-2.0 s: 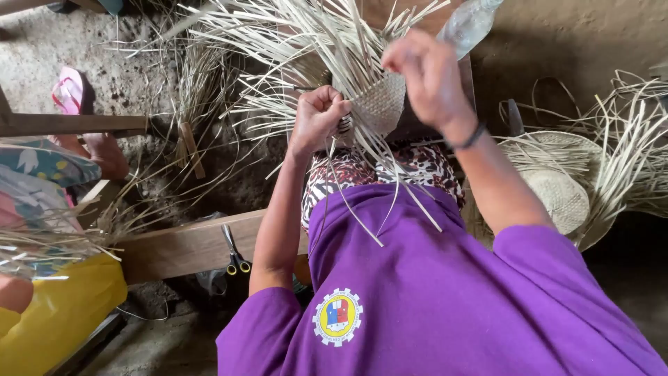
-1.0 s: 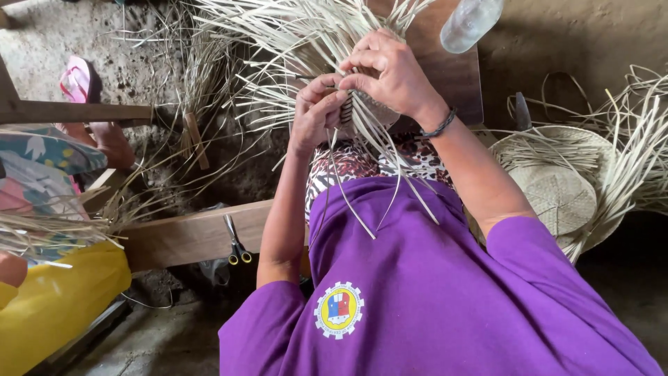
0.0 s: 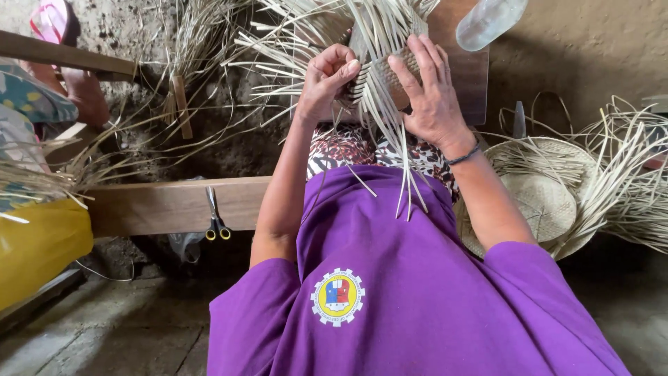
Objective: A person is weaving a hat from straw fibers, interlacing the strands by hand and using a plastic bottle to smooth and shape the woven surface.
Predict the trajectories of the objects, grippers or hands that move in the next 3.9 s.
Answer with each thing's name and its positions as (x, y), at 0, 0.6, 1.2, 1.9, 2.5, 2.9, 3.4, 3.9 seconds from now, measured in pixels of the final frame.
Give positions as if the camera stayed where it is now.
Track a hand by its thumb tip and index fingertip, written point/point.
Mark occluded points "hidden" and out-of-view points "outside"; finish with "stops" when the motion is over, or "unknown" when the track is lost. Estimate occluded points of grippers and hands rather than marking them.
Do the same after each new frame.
partly woven straw hat: (384, 71) (377, 73) (381, 71) (388, 70) (397, 61) (394, 52) (392, 57) (399, 56)
left hand: (358, 65)/(353, 66) (356, 65)/(350, 69) (351, 72)/(354, 61) (276, 104)/(261, 78) (360, 89)/(356, 48) (356, 87)/(356, 44) (363, 52)/(350, 34) (374, 44)/(359, 23)
right hand: (411, 98)/(392, 57) (353, 143)/(384, 63) (332, 37)/outside (338, 29)/outside (480, 40)/(467, 6) (431, 65)/(438, 31) (427, 27)/(417, 13) (425, 38)/(418, 26)

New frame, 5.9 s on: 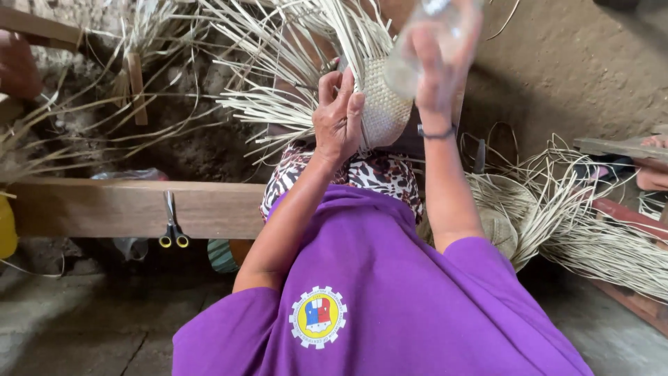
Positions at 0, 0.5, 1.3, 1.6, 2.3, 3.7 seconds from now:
partly woven straw hat: (376, 99) (385, 79) (394, 39) (391, 50) (394, 37) (363, 36)
clear bottle: (426, 44) (437, 5) outside outside (455, 59) outside
left hand: (356, 98)/(351, 67) (364, 58)/(364, 32) (369, 34)/(360, 5) (367, 37)/(360, 4) (362, 40)/(357, 11) (352, 43)/(360, 12)
right hand: (419, 38)/outside (417, 7)/outside outside (448, 27)/outside (427, 97)/(487, 19) (381, 49)/(456, 7)

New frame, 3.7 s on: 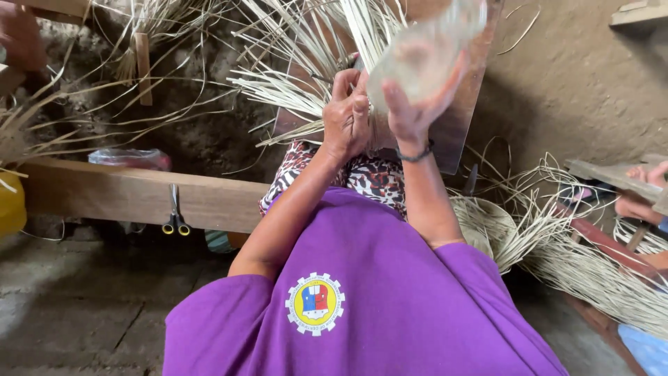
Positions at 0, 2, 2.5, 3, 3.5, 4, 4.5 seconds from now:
partly woven straw hat: (374, 89) (386, 94) (389, 84) (396, 92) stops
clear bottle: (426, 54) (449, 52) (433, 104) (460, 125) (473, 118) (489, 62) (471, 31)
left hand: (362, 99)/(374, 61) (369, 90)/(370, 65) (367, 90)/(368, 64) (377, 88)/(374, 64) (382, 87)/(376, 66) stops
right hand: (389, 96)/(463, 74) (427, 74)/(486, 28) (410, 129)/(466, 76) (444, 146)/(492, 93) (456, 131)/(506, 85) (472, 72)/(514, 41) (470, 40)/(507, 8)

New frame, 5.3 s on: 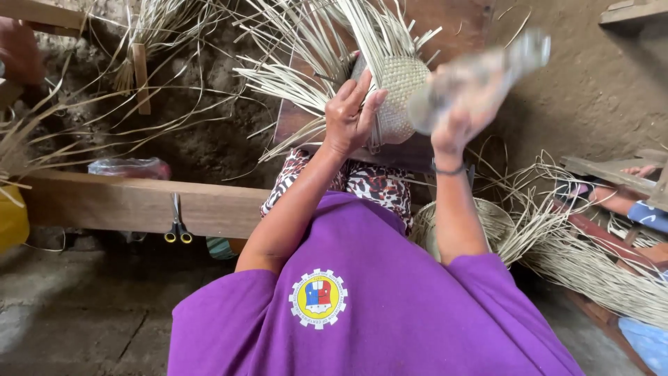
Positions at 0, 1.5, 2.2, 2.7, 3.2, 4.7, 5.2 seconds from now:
partly woven straw hat: (390, 94) (394, 90) (390, 89) (405, 91) stops
clear bottle: (472, 86) (453, 116) (453, 78) (486, 97) (496, 100) (482, 41) (470, 33)
right hand: (463, 106)/(498, 55) (490, 119)/(484, 73) (442, 104)/(485, 61) (476, 91)/(508, 50) (499, 128)/(514, 73) (503, 26)/(512, 6) (498, 9)/outside

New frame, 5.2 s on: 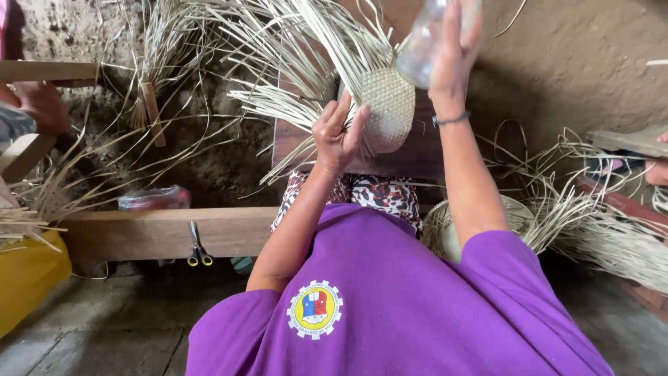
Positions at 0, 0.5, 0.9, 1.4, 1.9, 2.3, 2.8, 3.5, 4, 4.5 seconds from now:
clear bottle: (438, 35) (428, 27) (426, 32) (451, 47) (460, 57) (476, 92) (475, 87) (461, 93) (462, 108) (456, 113)
right hand: (460, 11)/outside (442, 3)/outside (448, 7)/outside (469, 31)/(479, 8) (464, 64)/(486, 32) (473, 114)/(511, 61) (465, 95)/(510, 57) (447, 125)/(491, 70) (441, 134)/(490, 79) (440, 149)/(484, 85)

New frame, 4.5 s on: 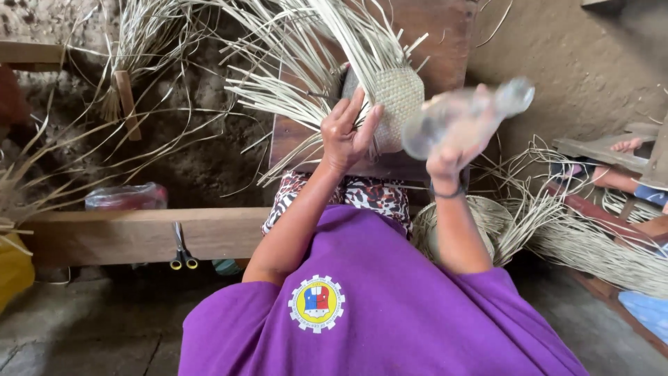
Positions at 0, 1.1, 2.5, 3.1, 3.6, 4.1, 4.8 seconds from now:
clear bottle: (463, 120) (447, 149) (420, 92) (422, 45) (425, 39) (436, 36) (445, 39)
left hand: (378, 110)/(363, 88) (379, 108)/(364, 87) (355, 119)/(360, 88) (358, 114)/(361, 86) (362, 112)/(361, 86) (364, 109)/(365, 83) (365, 107)/(365, 83)
right hand: (448, 154)/(489, 95) (475, 134)/(476, 118) (401, 130)/(451, 82) (422, 66)/(463, 25) (434, 33)/outside (452, 19)/outside (453, 41)/(492, 8)

